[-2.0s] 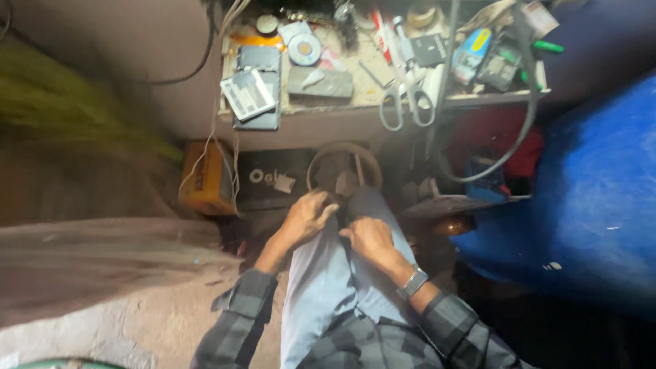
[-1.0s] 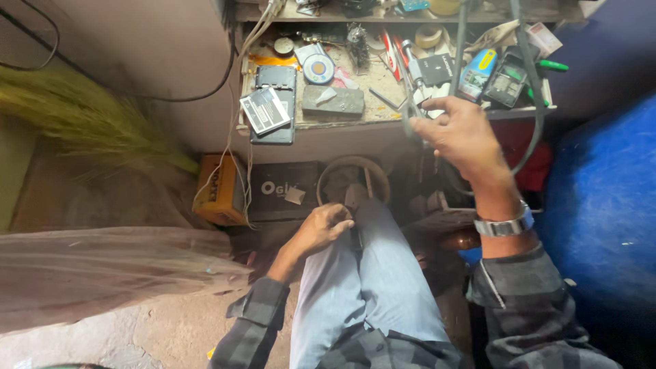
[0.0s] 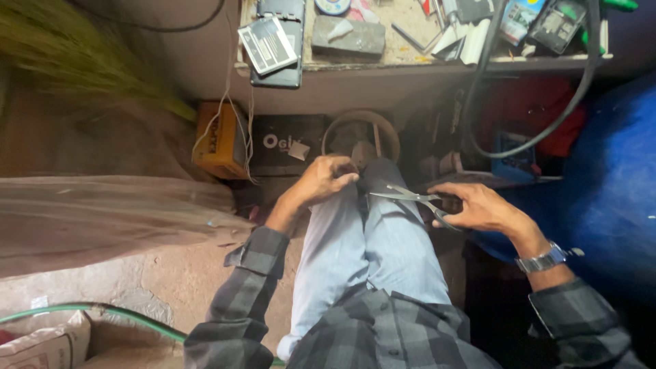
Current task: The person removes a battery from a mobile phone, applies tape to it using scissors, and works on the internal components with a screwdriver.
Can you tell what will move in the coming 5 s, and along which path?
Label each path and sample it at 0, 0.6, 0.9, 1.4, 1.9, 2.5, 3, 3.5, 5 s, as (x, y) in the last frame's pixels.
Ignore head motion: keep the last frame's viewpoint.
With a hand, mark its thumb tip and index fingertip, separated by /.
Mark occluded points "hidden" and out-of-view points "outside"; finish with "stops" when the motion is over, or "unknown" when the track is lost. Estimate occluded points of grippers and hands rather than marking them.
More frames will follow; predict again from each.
grey-handled scissors: (412, 198) (404, 199) (403, 196) (448, 146) (480, 4) (482, 14) stops
flat phone battery: (268, 45) (268, 45) (268, 45) (268, 45) (268, 45) (268, 45) (268, 45) (268, 45) (352, 208)
strip of black tape: hidden hidden hidden (318, 148) (307, 138) (313, 146) (305, 151) (308, 166) (386, 192)
left hand: (355, 178)/(353, 171) (356, 186)/(360, 175) (361, 180)/(359, 172) (310, 154)/(315, 147) (287, 151)/(300, 140) (264, 148)/(308, 146) (256, 155)/(298, 156) (291, 153)/(294, 151) (356, 208)/(354, 174)
right hand: (436, 226)/(432, 191) (417, 218)/(412, 186) (415, 214)/(409, 187) (473, 180)/(463, 148) (473, 30)/(501, 18) (347, 140)/(310, 144) (329, 154)/(312, 136) (324, 180)/(329, 179) (397, 204)/(396, 196)

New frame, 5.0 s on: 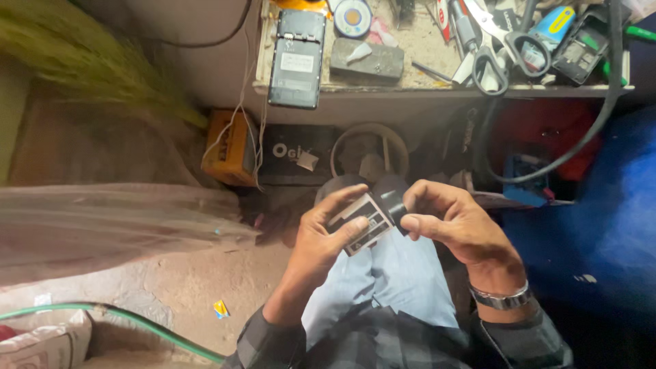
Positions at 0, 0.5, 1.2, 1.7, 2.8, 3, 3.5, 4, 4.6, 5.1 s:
flat phone battery: (360, 223) (379, 231) (379, 231) (378, 231) (374, 229) (374, 228) (375, 229) (376, 231) (382, 235) (383, 240)
strip of black tape: (396, 210) (398, 214) (397, 219) (395, 220) (387, 221) (387, 221) (388, 220) stops
left hand: (364, 224)/(363, 190) (372, 218)/(377, 199) (379, 220)/(383, 211) (381, 218)/(382, 209) (374, 211)/(374, 206) (374, 212)/(375, 208) (377, 212)/(377, 210) (379, 212)/(381, 211) (369, 210)/(379, 212) (373, 217)/(381, 215)
right hand: (406, 223)/(405, 215) (409, 219)/(404, 218) (403, 221)/(401, 218) (401, 221)/(400, 219) (399, 235)/(398, 214) (399, 236)/(398, 214) (397, 233)/(397, 228) (396, 233)/(395, 230) (400, 229)/(397, 229) (403, 232)/(396, 225)

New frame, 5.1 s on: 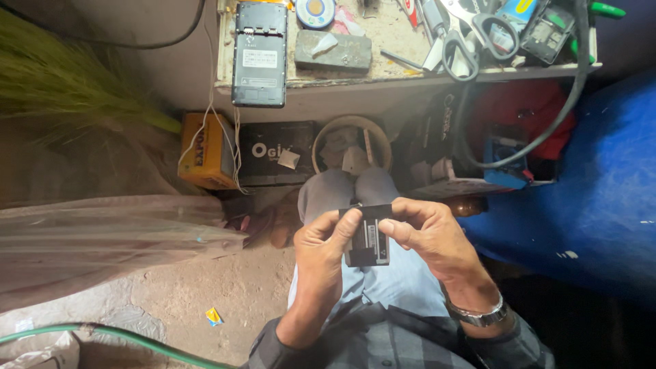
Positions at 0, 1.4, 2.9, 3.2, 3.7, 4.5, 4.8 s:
grey-handled scissors: (467, 25) (512, 48) (369, 219) (370, 219) (367, 220) (399, 187) (423, 74)
flat phone battery: (367, 238) (336, 199) (341, 211) (339, 211) (338, 213) (335, 212) (330, 212)
strip of black tape: (371, 212) (327, 171) (330, 186) (327, 187) (325, 188) (325, 191) (319, 193)
left hand: (354, 215)/(363, 212) (328, 176)/(333, 174) (334, 193)/(337, 183) (330, 194)/(333, 185) (330, 192)/(332, 186) (331, 197)/(332, 187) (326, 200)/(326, 192)
right hand: (386, 227)/(378, 220) (506, 85)/(497, 56) (357, 273)/(375, 218) (359, 274)/(378, 219) (356, 276)/(375, 222) (381, 235)/(407, 193) (417, 125)/(447, 95)

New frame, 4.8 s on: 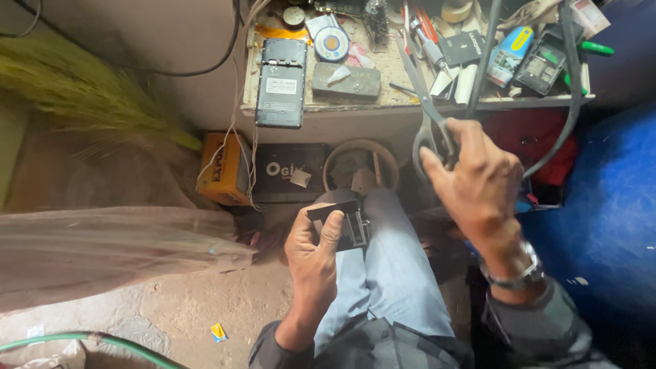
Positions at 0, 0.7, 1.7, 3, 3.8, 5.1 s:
grey-handled scissors: (428, 109) (470, 59) stops
flat phone battery: (341, 228) (344, 228) (367, 239) (385, 258) (389, 258) (399, 273)
left hand: (338, 216)/(339, 209) (335, 215)/(343, 205) (360, 248)/(355, 232) (385, 275)/(382, 264) (382, 272)/(374, 253) (374, 311)/(365, 288)
right hand: (424, 151)/(451, 125) (460, 83)/(488, 75) (390, 237)/(384, 226) (407, 266)/(427, 245) (404, 253)/(407, 249) (411, 317)/(435, 293)

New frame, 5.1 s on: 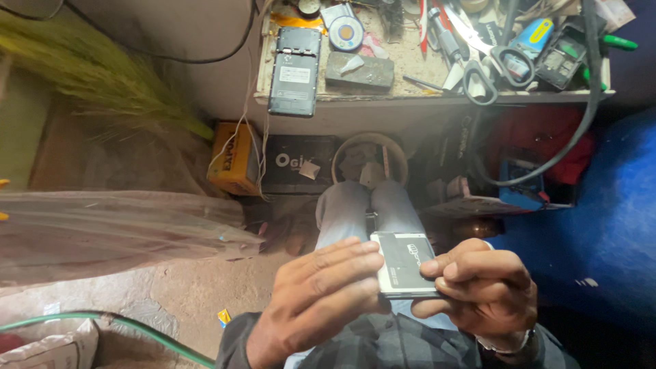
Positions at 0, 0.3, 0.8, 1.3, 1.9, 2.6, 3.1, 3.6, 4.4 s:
flat phone battery: (406, 265) (393, 263) (387, 260) (386, 250) (382, 255) (387, 258) (374, 257) (377, 256) (349, 249)
left hand: (380, 301)/(373, 277) (379, 288)/(374, 274) (358, 269)/(366, 263) (369, 256)/(359, 243) (363, 255)/(361, 244) (359, 257)/(362, 250) (356, 257)/(355, 249) (360, 259)/(360, 251) (338, 262)/(320, 229)
right hand: (416, 310)/(441, 287) (411, 290)/(427, 263) (412, 257)/(404, 250) (411, 252)/(407, 242) (415, 244)/(393, 241) (415, 249)/(389, 243) (407, 259)/(388, 254) (408, 258)/(390, 246) (378, 234)/(375, 222)

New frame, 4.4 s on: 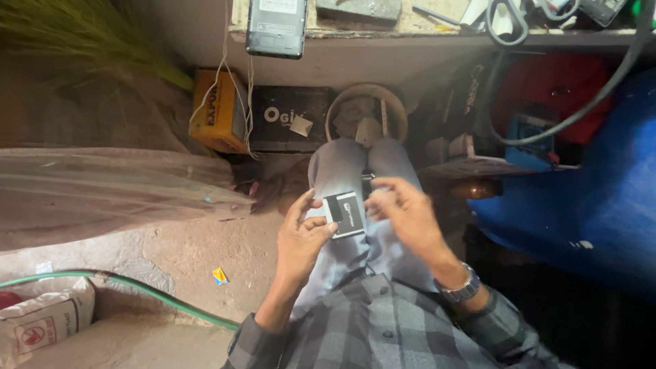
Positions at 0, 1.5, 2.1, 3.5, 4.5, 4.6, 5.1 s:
roll of black tape: (368, 186) (372, 212) (374, 212) (378, 202) (365, 184) (367, 181) (368, 191)
left hand: (332, 229)/(313, 193) (363, 225)/(361, 207) (328, 208)/(320, 200) (366, 213)/(361, 204) (358, 173)/(353, 167) (362, 166)/(357, 160) (357, 168)/(354, 166)
right hand: (375, 199)/(372, 185) (373, 238)/(376, 220) (373, 238)/(378, 223) (371, 228)/(381, 213) (365, 197)/(368, 190) (367, 194)/(372, 188) (366, 182)/(371, 189)

